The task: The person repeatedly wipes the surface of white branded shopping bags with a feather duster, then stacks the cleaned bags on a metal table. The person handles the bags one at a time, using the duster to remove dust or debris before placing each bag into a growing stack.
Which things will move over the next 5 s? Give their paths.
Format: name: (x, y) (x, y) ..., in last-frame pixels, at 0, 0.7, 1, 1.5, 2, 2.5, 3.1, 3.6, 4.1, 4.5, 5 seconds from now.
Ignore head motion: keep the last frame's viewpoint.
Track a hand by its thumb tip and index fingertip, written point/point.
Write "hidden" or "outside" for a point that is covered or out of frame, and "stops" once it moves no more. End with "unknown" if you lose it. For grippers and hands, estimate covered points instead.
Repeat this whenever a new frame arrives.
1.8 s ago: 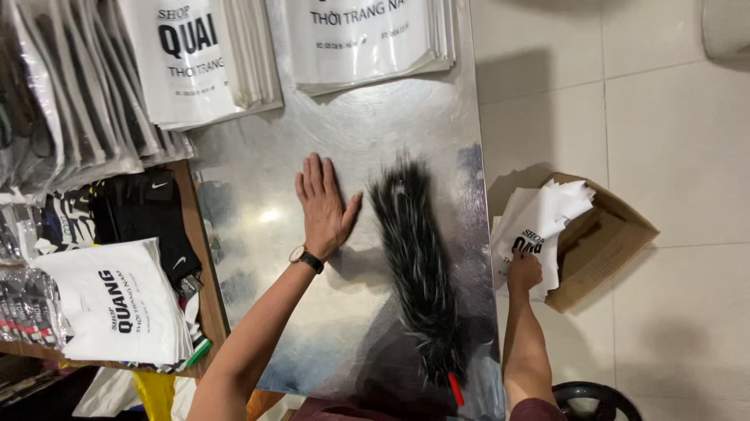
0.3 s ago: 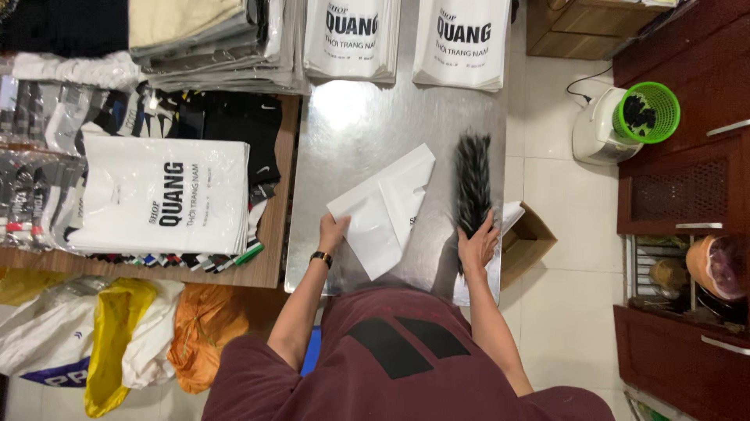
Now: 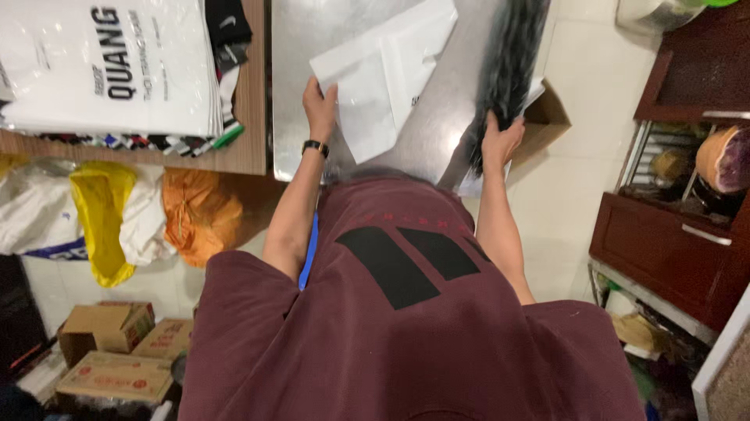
black feather duster with red handle: (511, 76) (529, 102) (467, 109) (466, 94) (474, 99) (511, 141) (456, 87) (500, 108) (462, 71) (368, 152) (347, 110)
white Shop Quang plastic bag: (384, 76) (402, 79) (388, 102) (382, 106) (383, 105) (389, 114) (379, 101) (385, 100) (379, 97) (386, 88) (390, 88)
left hand: (337, 76)/(328, 71) (436, 134)/(437, 101) (387, 134)/(350, 90) (382, 153)/(340, 97) (374, 170)/(341, 98) (362, 178)/(341, 104) (357, 178)/(322, 107) (353, 181)/(314, 112) (351, 179)/(312, 107) (349, 181)/(328, 119) (351, 174)/(320, 106)
right hand: (490, 108)/(522, 108) (511, 135)/(518, 127) (463, 146)/(485, 118) (462, 111)/(477, 82) (474, 117)/(492, 89) (496, 176)/(517, 160) (452, 111)/(468, 94) (475, 142)/(501, 127) (467, 131)/(485, 98) (412, 173)/(399, 155) (390, 147)/(384, 125)

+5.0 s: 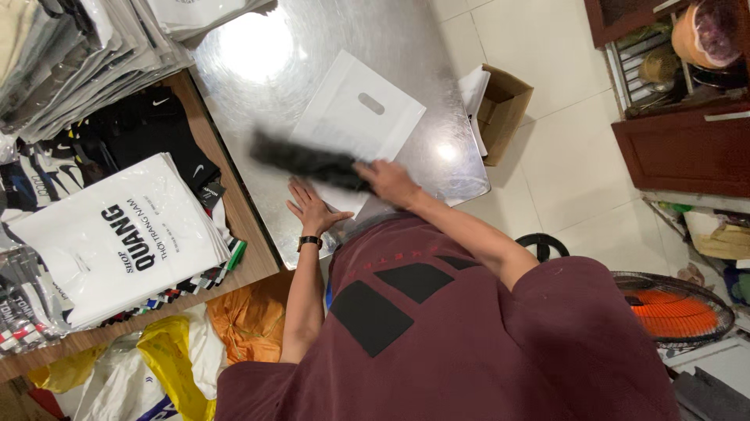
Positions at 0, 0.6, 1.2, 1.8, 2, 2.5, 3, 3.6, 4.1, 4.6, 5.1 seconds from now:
black feather duster with red handle: (322, 165) (331, 152) (327, 144) (340, 112) (358, 136) (484, 70) (491, 98) (456, 87) (350, 117) (401, 66) (396, 44)
white Shop Quang plastic bag: (354, 131) (352, 119) (352, 120) (352, 126) (351, 121) (352, 121) (353, 119) (311, 110) (319, 122) (327, 122) (327, 108)
left hand: (357, 215)/(307, 174) (357, 208)/(307, 167) (360, 206)/(306, 163) (361, 203)/(301, 161) (360, 205)/(302, 164) (314, 125)/(289, 107) (303, 116)/(291, 121) (355, 154)/(351, 156) (344, 160)/(313, 144) (349, 167)/(297, 146) (350, 178)/(293, 140)
right hand: (373, 175)/(359, 161) (388, 160)/(370, 147) (381, 158)/(364, 145) (394, 142)/(378, 119) (414, 141)/(389, 126) (485, 115)/(504, 94) (491, 141)/(508, 121) (465, 126)/(476, 105) (399, 154)/(389, 124) (405, 75)/(410, 56) (429, 97)/(423, 69)

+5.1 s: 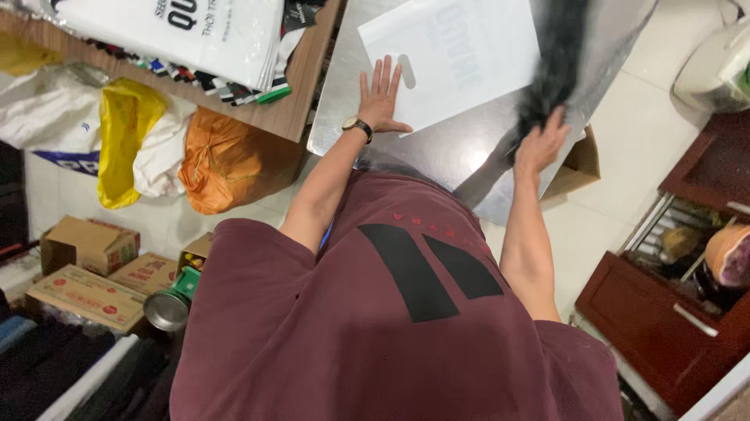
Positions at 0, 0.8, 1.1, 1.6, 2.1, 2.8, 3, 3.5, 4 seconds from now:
black feather duster with red handle: (559, 58) (431, 63) (547, 79) (505, 79) (607, 147) (585, 154) (584, 154) (488, 114) (511, 98)
white Shop Quang plastic bag: (455, 56) (461, 52) (448, 59) (444, 60) (449, 57) (504, 103) (487, 100) (439, 106) (441, 101)
left hand: (414, 133)/(401, 55) (417, 142)/(401, 63) (410, 149)/(397, 69) (407, 146)/(392, 69) (410, 129)/(422, 115) (436, 77)/(455, 59) (418, 55)/(431, 42) (414, 132)/(404, 73) (403, 150)/(390, 71)
right hand: (535, 128)/(556, 101) (465, 122)/(463, 102) (538, 141)/(558, 116) (518, 146)/(527, 118) (560, 184)/(588, 181) (545, 189)/(569, 187) (546, 189)/(570, 185) (484, 173)/(499, 147) (504, 152)/(517, 126)

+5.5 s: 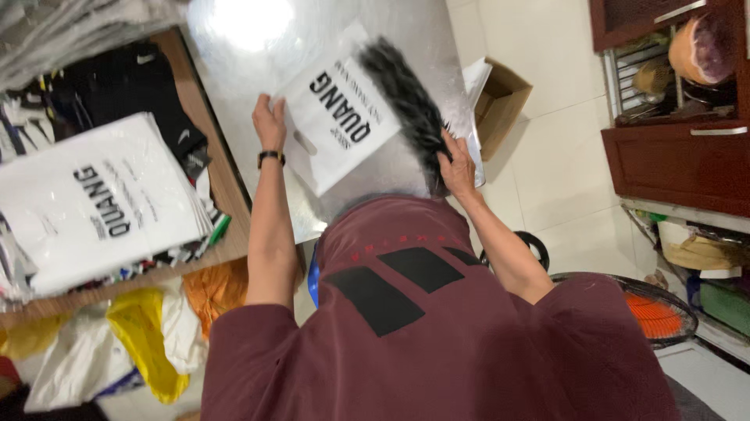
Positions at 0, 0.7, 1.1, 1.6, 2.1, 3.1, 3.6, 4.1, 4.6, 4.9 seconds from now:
black feather duster with red handle: (408, 105) (362, 156) (403, 96) (365, 73) (363, 64) (469, 82) (442, 84) (318, 147) (308, 132) (355, 66)
white Shop Quang plastic bag: (337, 108) (321, 100) (318, 105) (319, 83) (325, 90) (338, 98) (339, 101) (327, 106) (323, 98) (323, 105)
left hand: (282, 90)/(271, 94) (355, 183)/(349, 172) (353, 191)/(347, 173) (346, 183)/(347, 171) (352, 172)/(350, 168) (309, 116)/(310, 107) (351, 158)/(350, 155) (355, 167)/(320, 145) (360, 170)/(309, 145) (361, 165)/(300, 143)
right hand: (441, 155)/(444, 129) (422, 174)/(400, 156) (424, 115)/(417, 91) (395, 111)/(389, 84) (378, 75)/(375, 46) (476, 110)/(492, 94) (456, 111)/(464, 91) (382, 144)/(358, 131) (361, 112)/(336, 101) (373, 77)/(370, 49)

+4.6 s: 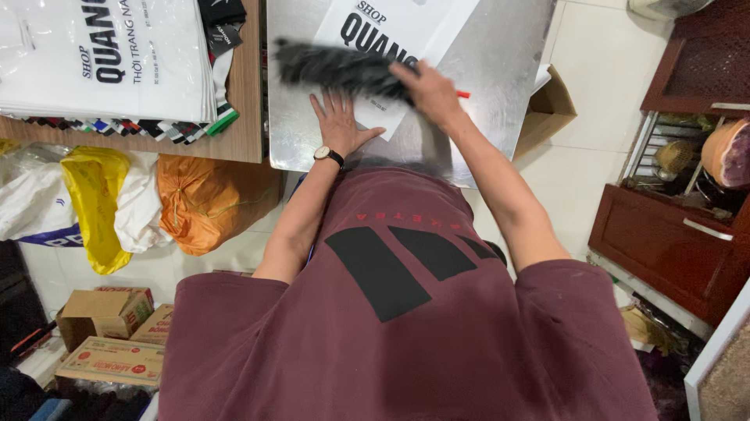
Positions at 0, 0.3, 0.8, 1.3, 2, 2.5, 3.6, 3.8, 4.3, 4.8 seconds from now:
black feather duster with red handle: (354, 72) (432, 24) (458, 56) (425, 14) (366, 99) (497, 51) (497, 81) stops
white Shop Quang plastic bag: (381, 41) (379, 49) (381, 57) (383, 47) (383, 47) (383, 45) (387, 51) (407, 41) outside outside
left hand: (386, 134)/(344, 84) (389, 129)/(336, 78) (390, 137)/(333, 88) (392, 133)/(333, 82) (357, 114)/(332, 94) (325, 69)/(304, 48) (344, 93)/(336, 61) (355, 83)/(348, 46) outside outside
right hand: (415, 77)/(396, 52) (444, 45)/(456, 13) (475, 97)/(476, 69) (440, 34)/outside (430, 119)/(419, 92) (476, 105)/(511, 85) (429, 107)/(433, 90) (443, 105)/(453, 86) outside outside

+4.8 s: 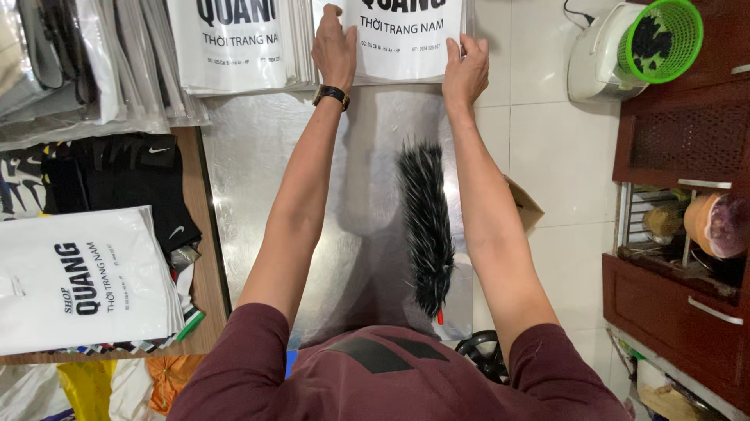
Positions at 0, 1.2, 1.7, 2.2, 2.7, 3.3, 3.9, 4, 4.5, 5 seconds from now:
black feather duster with red handle: (428, 228) (428, 228) (428, 228) (428, 228) (451, 234) (342, 225) (318, 228) (378, 205) (448, 226) (395, 203)
white Shop Quang plastic bag: hidden (465, 229) (467, 229) (534, 256) (384, 196) (357, 207) (357, 202) (350, 206) (351, 212) (345, 210)
left hand: (356, 11)/outside (365, 170)/(343, 136) (363, 177)/(341, 136) (380, 166)/(362, 130) (332, 228)/(329, 217) (338, 256)/(291, 203) (337, 265)/(290, 204) (339, 267)/(291, 204) (340, 266)/(292, 206) (338, 264)/(281, 213)
right hand: (449, 28)/(461, 24) (471, 245)/(478, 247) (454, 220)/(456, 229) (560, 278)/(554, 261) (433, 230)/(462, 216) (388, 259)/(381, 234) (383, 242)/(365, 223) (417, 220)/(407, 195) (480, 263)/(475, 239) (427, 221)/(420, 197)

